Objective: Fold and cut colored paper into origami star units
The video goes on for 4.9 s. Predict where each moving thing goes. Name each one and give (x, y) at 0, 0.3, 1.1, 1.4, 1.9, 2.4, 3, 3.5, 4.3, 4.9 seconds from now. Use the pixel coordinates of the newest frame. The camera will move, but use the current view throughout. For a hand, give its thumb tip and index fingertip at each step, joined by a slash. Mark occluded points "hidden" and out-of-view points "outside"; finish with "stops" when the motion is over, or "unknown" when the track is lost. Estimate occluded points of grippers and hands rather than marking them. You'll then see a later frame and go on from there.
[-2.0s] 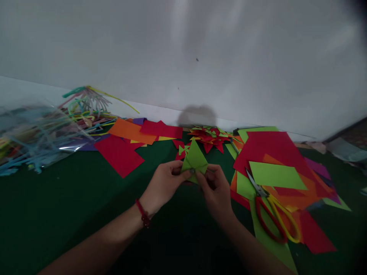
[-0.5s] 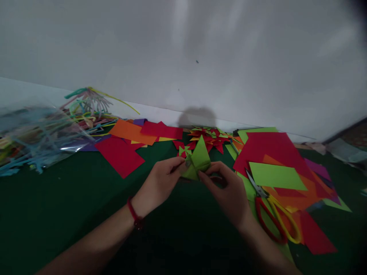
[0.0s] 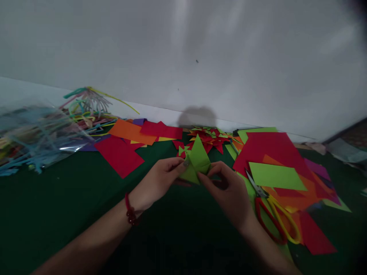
left hand: (191, 163)/(198, 166) (192, 166)/(200, 168) (191, 165)/(197, 169) (188, 163)/(193, 168) (191, 169)/(193, 176) (191, 169)/(192, 176) (195, 180)/(196, 176) (193, 177)/(195, 173) (196, 173)/(193, 171) (191, 168)/(198, 166)
right hand: (203, 176)/(211, 180) (205, 179)/(211, 184) (201, 175)/(209, 158) (200, 178)/(199, 173) (198, 178)/(201, 178) (200, 174)/(204, 181) (200, 174)/(202, 176) (205, 168)/(202, 176) (202, 172)/(203, 178) (214, 167)/(209, 160)

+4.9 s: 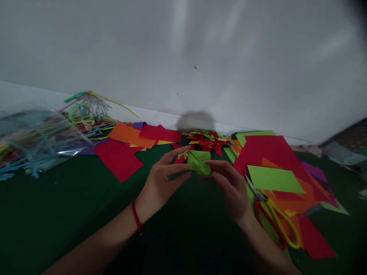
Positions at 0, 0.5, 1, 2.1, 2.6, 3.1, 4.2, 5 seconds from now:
left hand: (191, 172)/(197, 170) (189, 171)/(183, 168) (193, 173)/(191, 172) (189, 166)/(193, 167) (188, 166)/(193, 165) (191, 168)/(193, 168) (191, 170)/(195, 169) (193, 172)/(195, 176)
right hand: (213, 171)/(208, 164) (199, 180)/(202, 170) (202, 175)/(207, 175) (200, 179)/(205, 174) (197, 186)/(202, 185) (204, 177)/(207, 184) (203, 175)/(203, 171) (207, 170)/(209, 162)

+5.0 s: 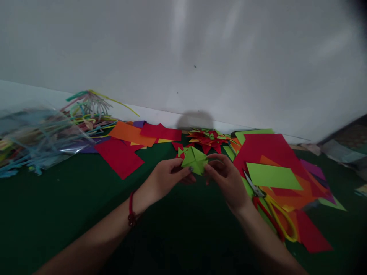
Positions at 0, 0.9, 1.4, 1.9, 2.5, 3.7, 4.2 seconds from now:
green folded origami unit: (195, 160) (197, 171) (197, 170) (197, 170) (197, 171) (187, 176) (190, 174)
left hand: (193, 168)/(195, 172) (192, 168)/(198, 171) (190, 165)/(195, 171) (190, 166)/(194, 172) (191, 168)/(195, 173) (190, 180)/(188, 177) (186, 173)/(187, 164)
right hand: (207, 166)/(209, 158) (203, 169)/(205, 173) (204, 171)/(208, 170) (204, 170)/(208, 173) (202, 171)/(205, 159) (193, 173)/(195, 179) (196, 173)/(197, 168)

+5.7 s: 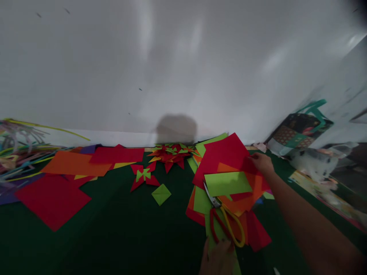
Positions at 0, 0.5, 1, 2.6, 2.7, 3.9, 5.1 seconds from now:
large red paper sheet: (227, 159) (250, 125) hidden (162, 221) (162, 220) (165, 220) (167, 218)
black smartphone: hidden hidden hidden hidden hidden outside (259, 232)
right hand: (247, 157)/(250, 158) (279, 132)/(275, 128) unknown

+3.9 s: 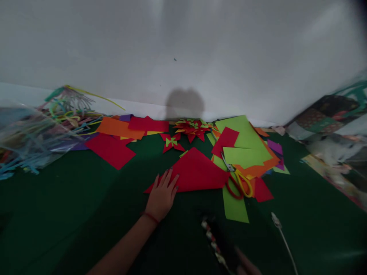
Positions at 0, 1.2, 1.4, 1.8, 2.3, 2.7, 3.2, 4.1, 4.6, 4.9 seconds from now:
black smartphone: (219, 243) (263, 191) (269, 190) (270, 186) stops
right hand: (228, 260)/(217, 243) (272, 196)/(265, 193) (276, 191)/(270, 190) (281, 178)/(273, 187) (276, 169)/(278, 175) (195, 176)/(197, 170) (191, 166)/(195, 168) (187, 163)/(191, 164) (187, 163)/(191, 164) (187, 160)/(190, 163)

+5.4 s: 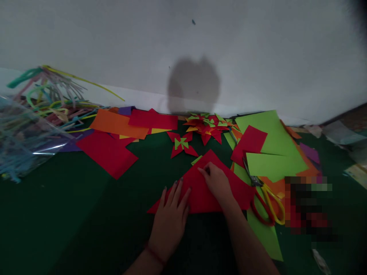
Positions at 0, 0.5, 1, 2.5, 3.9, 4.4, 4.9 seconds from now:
left hand: (186, 206)/(192, 188) (185, 205)/(192, 187) (187, 206)/(192, 187) (188, 206)/(192, 187) (186, 206)/(191, 187) (170, 207)/(160, 184) (190, 200)/(193, 182)
right hand: (201, 169)/(204, 173) (201, 168)/(204, 173) (201, 168)/(203, 170) (198, 170)/(202, 161) (201, 167)/(204, 156) stops

